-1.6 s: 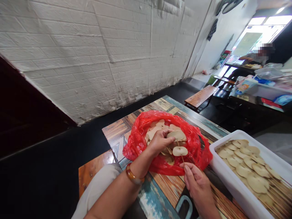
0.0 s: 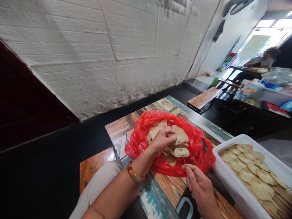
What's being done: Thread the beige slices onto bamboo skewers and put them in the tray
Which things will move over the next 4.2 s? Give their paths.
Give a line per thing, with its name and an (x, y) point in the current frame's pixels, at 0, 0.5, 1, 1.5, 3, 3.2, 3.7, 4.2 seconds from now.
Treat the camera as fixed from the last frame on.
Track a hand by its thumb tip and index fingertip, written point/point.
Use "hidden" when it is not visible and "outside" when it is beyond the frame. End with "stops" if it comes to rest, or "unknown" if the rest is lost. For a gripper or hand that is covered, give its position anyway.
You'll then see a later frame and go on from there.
left hand: (180, 139)/(178, 135) (179, 139)/(178, 136) (181, 141)/(179, 138) (181, 141)/(179, 138) (181, 140)/(179, 138) (181, 140)/(179, 138) (181, 139)/(180, 140) (183, 141)/(181, 143)

